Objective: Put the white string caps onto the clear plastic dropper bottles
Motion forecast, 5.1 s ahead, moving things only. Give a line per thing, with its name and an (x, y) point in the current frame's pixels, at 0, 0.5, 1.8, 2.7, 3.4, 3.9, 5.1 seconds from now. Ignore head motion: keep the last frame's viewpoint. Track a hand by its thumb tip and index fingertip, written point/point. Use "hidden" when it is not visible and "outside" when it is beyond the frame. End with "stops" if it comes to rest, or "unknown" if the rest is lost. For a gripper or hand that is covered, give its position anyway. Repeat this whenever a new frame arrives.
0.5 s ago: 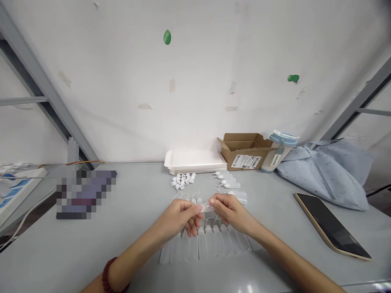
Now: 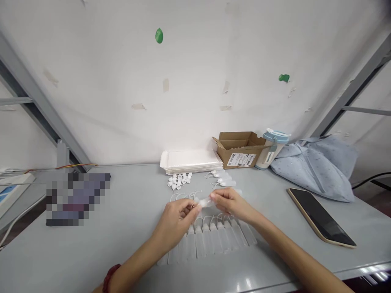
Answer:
clear plastic dropper bottle: (208, 200) (221, 168) (219, 173) stops
white string cap: (202, 203) (213, 170) (212, 173) stops
clear plastic dropper bottle: hidden (198, 208) (198, 207) (202, 198) (195, 202) (199, 200) (201, 197)
white string cap: hidden hidden (175, 185) (180, 183) (190, 193) (192, 198) (194, 198)
left hand: (200, 206)/(198, 213) (175, 188)/(174, 182) (174, 187)/(179, 185) (185, 185)/(183, 187) (191, 195)/(192, 194) (195, 201)/(196, 201) (195, 197)/(195, 206)
right hand: (212, 192)/(222, 205) (225, 169)/(221, 167) (205, 207)/(195, 211) (208, 199)/(197, 199) (200, 205)/(200, 207) (203, 195)/(205, 200) (200, 198)/(201, 194)

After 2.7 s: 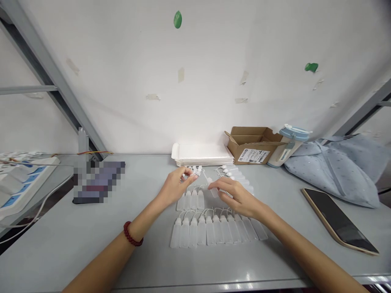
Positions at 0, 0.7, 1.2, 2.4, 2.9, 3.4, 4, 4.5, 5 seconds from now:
clear plastic dropper bottle: (213, 190) (208, 193) (212, 191) (214, 188) (214, 191) (215, 193) (216, 191) (223, 173) (234, 164)
white string cap: (191, 174) (202, 183) (205, 189) (206, 189) (208, 191) (210, 194) (207, 192) (214, 175) (227, 164)
left hand: (196, 177)/(194, 179) (204, 186)/(204, 185) (208, 192)/(208, 192) (207, 188)/(207, 197) (208, 190)/(206, 206) (210, 192)/(207, 208) (208, 187)/(203, 204) (193, 182)/(192, 191) (181, 181)/(187, 182)
right hand: (220, 192)/(208, 191) (213, 196)/(213, 198) (216, 187)/(217, 192) (212, 190)/(213, 186) (215, 188)/(218, 191) (215, 185)/(219, 191) (212, 193)/(211, 191) (222, 172)/(218, 177) (232, 164)/(227, 162)

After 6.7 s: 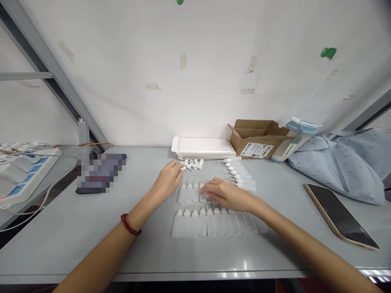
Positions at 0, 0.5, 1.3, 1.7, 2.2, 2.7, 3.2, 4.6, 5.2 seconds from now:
clear plastic dropper bottle: (202, 193) (208, 184) (211, 187) (213, 185) (213, 188) (213, 188) (214, 188) (215, 182) (215, 182)
white string cap: (183, 168) (188, 168) (204, 180) (208, 184) (208, 187) (207, 188) (208, 188) (207, 183) (207, 183)
left hand: (181, 171)/(185, 169) (190, 168)/(190, 169) (205, 178)/(206, 180) (210, 186)/(209, 185) (209, 184)/(209, 197) (210, 184)/(210, 200) (210, 183)/(210, 197) (207, 180)/(206, 195) (208, 186)/(210, 188)
right hand: (207, 194)/(202, 199) (209, 190)/(203, 191) (216, 192)/(211, 198) (221, 184)/(221, 190) (221, 185)/(222, 190) (220, 186)/(222, 191) (217, 182)/(216, 186) (215, 181)/(211, 182) (219, 185)/(213, 182)

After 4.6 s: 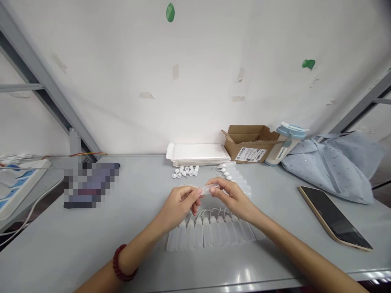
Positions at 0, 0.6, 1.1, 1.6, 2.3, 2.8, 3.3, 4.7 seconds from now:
clear plastic dropper bottle: (209, 190) (210, 190) (211, 191) (234, 165) stops
white string cap: (201, 191) (201, 191) (202, 194) (225, 166) stops
clear plastic dropper bottle: (191, 201) (191, 201) (191, 201) (191, 201) (191, 201) (191, 201) (191, 201) (205, 186)
white string cap: hidden hidden hidden (174, 176) (173, 177) (173, 178) (174, 176) (187, 183)
left hand: (201, 188)/(201, 204) (202, 194)/(205, 196) (204, 192)/(203, 207) (173, 176)/(176, 174) (174, 179)/(178, 177) (175, 180)/(178, 178) (176, 176)/(175, 175) (189, 183)/(187, 180)
right hand: (210, 189)/(206, 190) (213, 192)/(208, 190) (212, 192)/(209, 194) (236, 165)/(232, 164) (235, 169)/(231, 166) (235, 168)/(232, 165) (231, 169)/(229, 165) (208, 195)/(202, 196)

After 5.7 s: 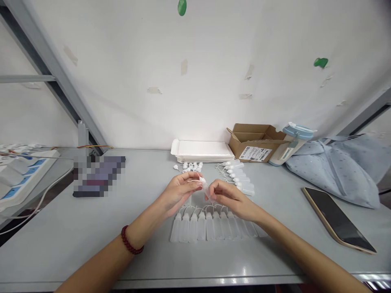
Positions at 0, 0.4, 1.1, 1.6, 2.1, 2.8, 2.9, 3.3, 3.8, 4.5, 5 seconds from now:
clear plastic dropper bottle: (208, 190) (210, 186) (213, 189) (213, 189) (213, 191) (216, 188) (214, 190) (215, 189) (216, 189) (214, 190) (243, 161)
white string cap: (202, 181) (203, 184) (205, 189) (206, 189) (206, 190) (206, 190) (204, 192) (206, 190) (206, 192) (206, 192) (234, 162)
left hand: (203, 183)/(204, 178) (205, 185)/(206, 182) (209, 188)/(209, 192) (209, 192)/(211, 194) (209, 194)/(206, 205) (212, 192)/(205, 200) (213, 195)/(205, 198) (209, 187)/(205, 202) (210, 194)/(207, 201) (207, 194)/(204, 204) (174, 171)/(178, 166)
right hand: (213, 195)/(214, 200) (216, 183)/(216, 189) (217, 182)/(216, 187) (217, 182)/(216, 188) (217, 185)/(216, 190) (214, 193)/(213, 188) (216, 192)/(212, 189) (217, 192)/(213, 187) (218, 191)/(214, 191) (216, 186)/(216, 195) (242, 161)/(237, 161)

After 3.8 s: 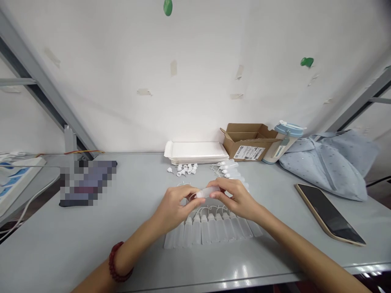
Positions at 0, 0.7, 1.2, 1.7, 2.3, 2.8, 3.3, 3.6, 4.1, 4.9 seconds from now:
clear plastic dropper bottle: (210, 191) (208, 192) (237, 161) (235, 165) (235, 166) hidden hidden hidden hidden hidden
white string cap: (200, 195) (200, 194) (228, 162) (226, 164) (226, 165) hidden hidden hidden hidden hidden
clear plastic dropper bottle: hidden hidden (185, 200) (185, 200) (185, 200) (185, 200) (185, 200) (185, 200) (192, 194) (204, 193)
white string cap: (169, 169) (169, 169) (169, 169) (170, 171) (168, 174) (171, 178) (182, 190) (186, 194) (186, 187) (188, 188)
left hand: (203, 196)/(201, 204) (201, 196)/(198, 207) (167, 174)/(172, 168) (165, 176)/(173, 172) (165, 177)/(173, 175) (172, 178)/(171, 176) (183, 191)/(181, 191) (188, 195)/(187, 195) (189, 188)/(186, 189) (191, 189)/(189, 187)
right hand: (211, 193)/(207, 193) (209, 188)/(210, 197) (235, 161)/(231, 161) (237, 170)/(234, 167) (237, 172)/(235, 167) (228, 172)/(225, 170) (208, 202)/(193, 201) (206, 202)/(192, 201) (203, 204)/(187, 203) (214, 193)/(199, 195)

